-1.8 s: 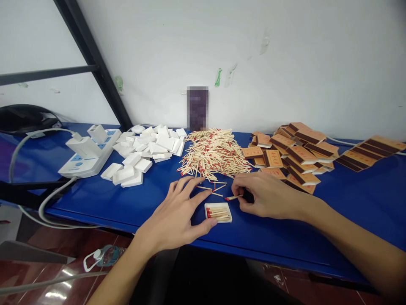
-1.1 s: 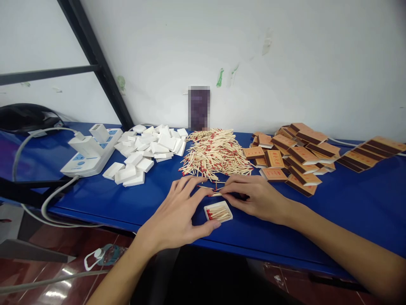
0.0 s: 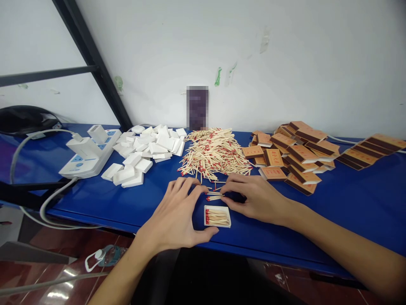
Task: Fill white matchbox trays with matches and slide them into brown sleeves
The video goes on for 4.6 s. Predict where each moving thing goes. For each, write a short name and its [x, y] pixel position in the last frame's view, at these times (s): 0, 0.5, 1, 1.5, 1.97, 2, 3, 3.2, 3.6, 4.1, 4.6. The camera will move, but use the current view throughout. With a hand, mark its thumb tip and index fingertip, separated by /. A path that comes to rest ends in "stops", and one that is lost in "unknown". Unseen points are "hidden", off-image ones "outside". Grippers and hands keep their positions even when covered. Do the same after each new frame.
left hand: [214, 229]/[211, 196] [214, 229]/[209, 197] [215, 229]/[211, 197] [218, 224]/[210, 191] [220, 225]/[212, 189] [220, 225]/[212, 189] [217, 225]/[218, 187] [216, 218]/[216, 185] [205, 205]/[207, 197] [206, 208]/[211, 198] [204, 205]/[209, 198]
right hand: [224, 196]/[222, 197] [223, 197]/[223, 199] [228, 187]/[224, 187] [226, 186]/[224, 188] [227, 190]/[223, 191] [226, 190]/[223, 191] [224, 187]/[227, 189] [224, 188]/[226, 189] [224, 189]/[223, 191] [223, 187]/[225, 190] [221, 186]/[224, 191]

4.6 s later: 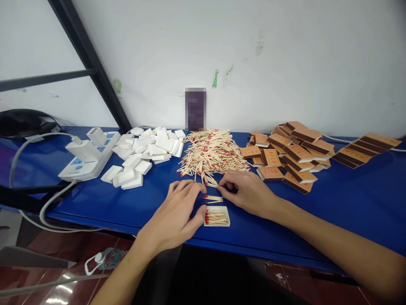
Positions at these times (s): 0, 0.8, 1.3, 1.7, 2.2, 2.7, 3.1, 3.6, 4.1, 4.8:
left hand: [203, 206]/[208, 198] [205, 210]/[215, 195] [214, 226]/[217, 197] [210, 233]/[210, 215] [212, 232]/[210, 202] [215, 234]/[210, 201] [215, 235]/[210, 201] [216, 234]/[210, 200] [217, 235]/[210, 193] [218, 233]/[209, 196]
right hand: [220, 187]/[223, 192] [220, 186]/[221, 190] [219, 189]/[219, 191] [220, 194]/[220, 198] [219, 199]/[217, 194] [218, 196]/[216, 194] [218, 197]/[216, 194] [217, 194]/[216, 194] [217, 194]/[216, 193] [219, 198]/[213, 199]

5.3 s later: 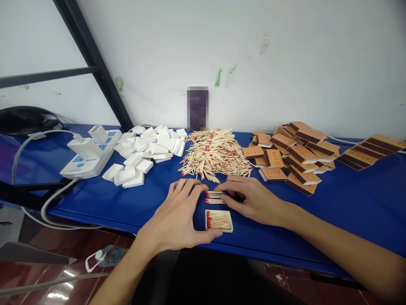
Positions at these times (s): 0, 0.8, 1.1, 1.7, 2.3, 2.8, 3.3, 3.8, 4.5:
small bunch of red-tipped matches: [214, 197] [218, 197] [218, 199] [219, 197] [218, 193] [213, 213] hidden hidden hidden
left hand: [220, 233]/[211, 195] [216, 235]/[212, 211] [216, 234]/[210, 212] [217, 233]/[208, 212] [217, 229]/[207, 210] [218, 229]/[208, 209] [217, 229]/[212, 205] [216, 228]/[215, 200] [215, 226]/[215, 201]
right hand: [222, 195]/[214, 193] [219, 200]/[219, 201] [218, 199]/[218, 202] [228, 195]/[224, 200] [231, 194]/[227, 197] [218, 214]/[219, 222] [214, 198]/[219, 203] [212, 202]/[214, 208] [216, 205]/[217, 209]

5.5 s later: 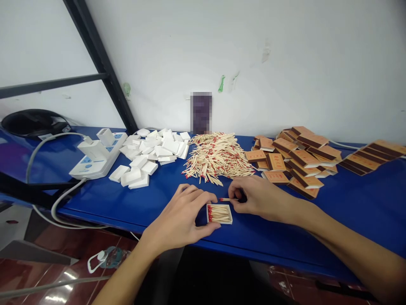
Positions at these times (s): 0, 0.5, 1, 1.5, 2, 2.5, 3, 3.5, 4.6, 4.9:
few red-tipped matches: [228, 200] [226, 200] [220, 207] hidden hidden hidden hidden hidden hidden hidden
small bunch of red-tipped matches: hidden hidden hidden [216, 181] [216, 181] [220, 190] [218, 195] [219, 191] stops
left hand: [218, 225]/[216, 206] [218, 224]/[216, 205] [219, 226]/[216, 211] [220, 227]/[218, 210] [220, 226]/[218, 210] [220, 227]/[218, 209] [215, 218]/[211, 203] [216, 220]/[210, 211] [217, 219]/[215, 203] [212, 225]/[218, 196]
right hand: [234, 201]/[234, 203] [233, 205]/[234, 208] [227, 209]/[227, 211] [223, 187]/[214, 185] [223, 187]/[219, 190] [233, 192]/[228, 197] [228, 194]/[224, 191] [230, 194]/[225, 194] [229, 195]/[217, 194] [229, 194]/[217, 187]

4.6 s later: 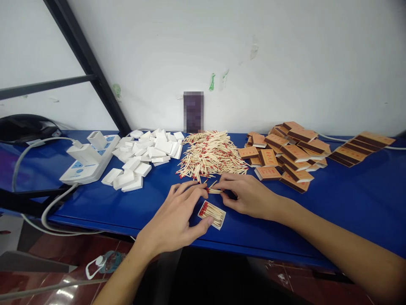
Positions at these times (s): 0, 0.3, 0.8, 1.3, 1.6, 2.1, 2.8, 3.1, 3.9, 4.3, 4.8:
small bunch of red-tipped matches: [214, 191] [215, 191] [214, 191] [214, 190] [214, 191] [212, 192] [210, 198] [210, 198] [212, 196] [210, 196] [209, 196]
left hand: [211, 218]/[209, 202] [206, 224]/[211, 195] [209, 224]/[209, 202] [209, 217]/[207, 198] [200, 203]/[204, 189] [198, 200]/[204, 195] [195, 197]/[198, 186] [199, 201]/[206, 187] [197, 201]/[207, 198] [197, 202]/[206, 197] [198, 205]/[209, 195]
right hand: [223, 193]/[211, 193] [223, 193]/[211, 186] [220, 192]/[211, 188] [221, 191]/[211, 182] [219, 191]/[209, 183] [220, 190]/[212, 191] [218, 194]/[207, 197] stops

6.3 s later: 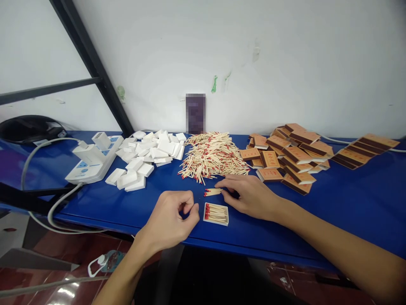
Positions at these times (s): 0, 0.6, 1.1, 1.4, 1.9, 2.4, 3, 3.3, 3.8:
small bunch of red-tipped matches: [213, 192] [212, 192] [214, 193] [217, 195] [220, 199] [219, 197] [213, 206] stops
left hand: [196, 205]/[182, 214] [201, 200]/[207, 200] [198, 211]/[208, 205] [210, 221]/[211, 202] [210, 222]/[207, 208] [210, 222]/[206, 208] [211, 224]/[211, 202] [211, 221]/[212, 210] [210, 224]/[212, 210]
right hand: [224, 191]/[216, 190] [221, 189]/[215, 189] [219, 193]/[220, 194] [222, 196]/[223, 197] [227, 204]/[228, 203] [226, 201]/[228, 201] [223, 217]/[220, 217] [223, 215]/[220, 218] [221, 209]/[225, 213]

